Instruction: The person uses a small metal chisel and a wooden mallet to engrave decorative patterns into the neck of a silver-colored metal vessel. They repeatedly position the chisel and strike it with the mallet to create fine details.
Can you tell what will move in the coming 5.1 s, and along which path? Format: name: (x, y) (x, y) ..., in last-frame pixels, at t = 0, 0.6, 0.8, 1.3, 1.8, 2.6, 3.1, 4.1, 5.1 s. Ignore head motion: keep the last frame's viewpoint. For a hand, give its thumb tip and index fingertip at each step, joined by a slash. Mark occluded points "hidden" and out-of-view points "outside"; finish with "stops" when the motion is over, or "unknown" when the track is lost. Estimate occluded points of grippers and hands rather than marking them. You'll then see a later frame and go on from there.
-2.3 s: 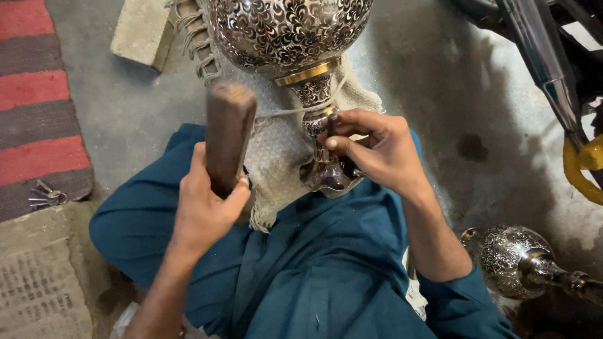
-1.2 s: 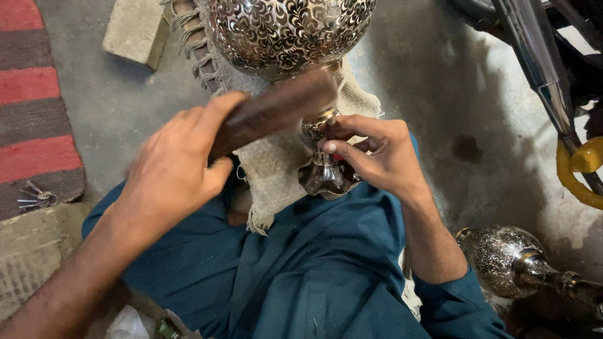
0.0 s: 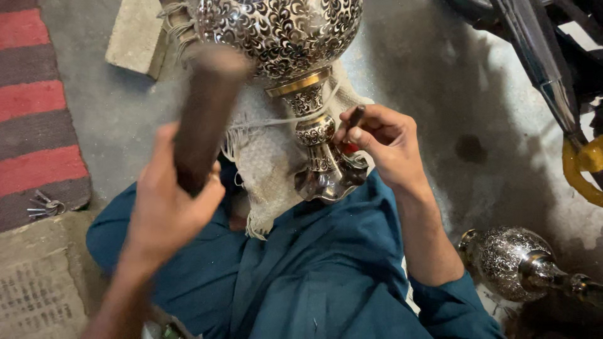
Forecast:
wooden mallet stick: (204, 122) (169, 225) (166, 228) (220, 172) (229, 149) (235, 139) (231, 116) (234, 137) (246, 120)
small metal chisel: (351, 124) (338, 132) (336, 131) (326, 136) (322, 134) stops
left hand: (216, 177)/(195, 128) (253, 199)/(230, 183) (251, 200)/(230, 183) (237, 214)/(221, 183) (217, 195)/(207, 149) (213, 173)/(222, 112) (220, 162)/(209, 95) (217, 168)/(228, 108) (230, 171)/(225, 103)
right hand: (348, 132)/(343, 117) (337, 143)/(332, 123) (334, 143)/(331, 123) (323, 150)/(319, 123) (322, 150)/(320, 123) stops

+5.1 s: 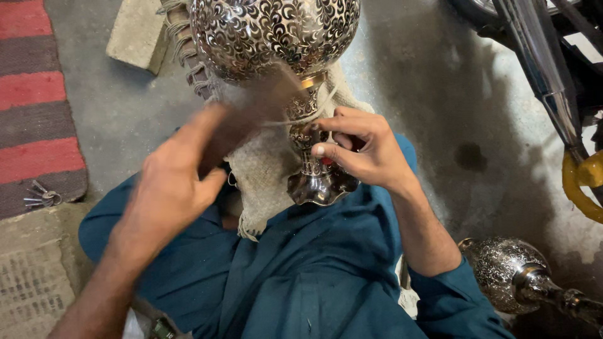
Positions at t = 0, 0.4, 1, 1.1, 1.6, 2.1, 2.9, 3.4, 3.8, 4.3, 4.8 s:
wooden mallet stick: (240, 121) (240, 128) (234, 108) (229, 136) (172, 131) (216, 146) (229, 140) (211, 162) (217, 210) stops
small metal chisel: (316, 136) (316, 135) (316, 134) (317, 135) (340, 129) (323, 139) (319, 142) (368, 123) (366, 104) (357, 127) (369, 111)
left hand: (224, 170)/(220, 102) (218, 169)/(220, 106) (219, 159)/(210, 91) (213, 167)/(226, 105) (212, 181)/(187, 134) (227, 187)/(213, 157) (213, 169)/(230, 103) (204, 206)/(193, 158) (282, 214)/(267, 186) (282, 195)/(290, 185) (301, 202)/(311, 196)
right hand: (314, 151)/(314, 124) (315, 151)/(315, 125) (316, 151)/(314, 126) (316, 150)/(313, 125) (338, 135)/(333, 115) (322, 153)/(320, 128) (314, 155)/(319, 130) (370, 119)/(369, 103) (374, 96)/(371, 78) (362, 123)/(356, 103) (376, 107)/(376, 90)

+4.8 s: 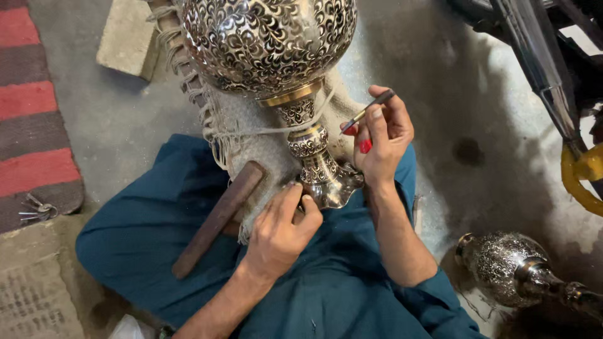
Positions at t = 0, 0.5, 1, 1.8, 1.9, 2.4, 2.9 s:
wooden mallet stick: (219, 219) (224, 206) (217, 173) (231, 129) (237, 133) (233, 143) (233, 123)
small metal chisel: (367, 111) (322, 143) (321, 139) stops
left hand: (302, 206)/(311, 199) (233, 224)/(219, 195) (231, 215)/(217, 175) (219, 184)/(209, 122) (219, 185)/(218, 121) (218, 177)/(220, 114) (218, 174)/(226, 112)
right hand: (373, 108)/(373, 89) (323, 159)/(321, 137) (319, 157)/(318, 130) stops

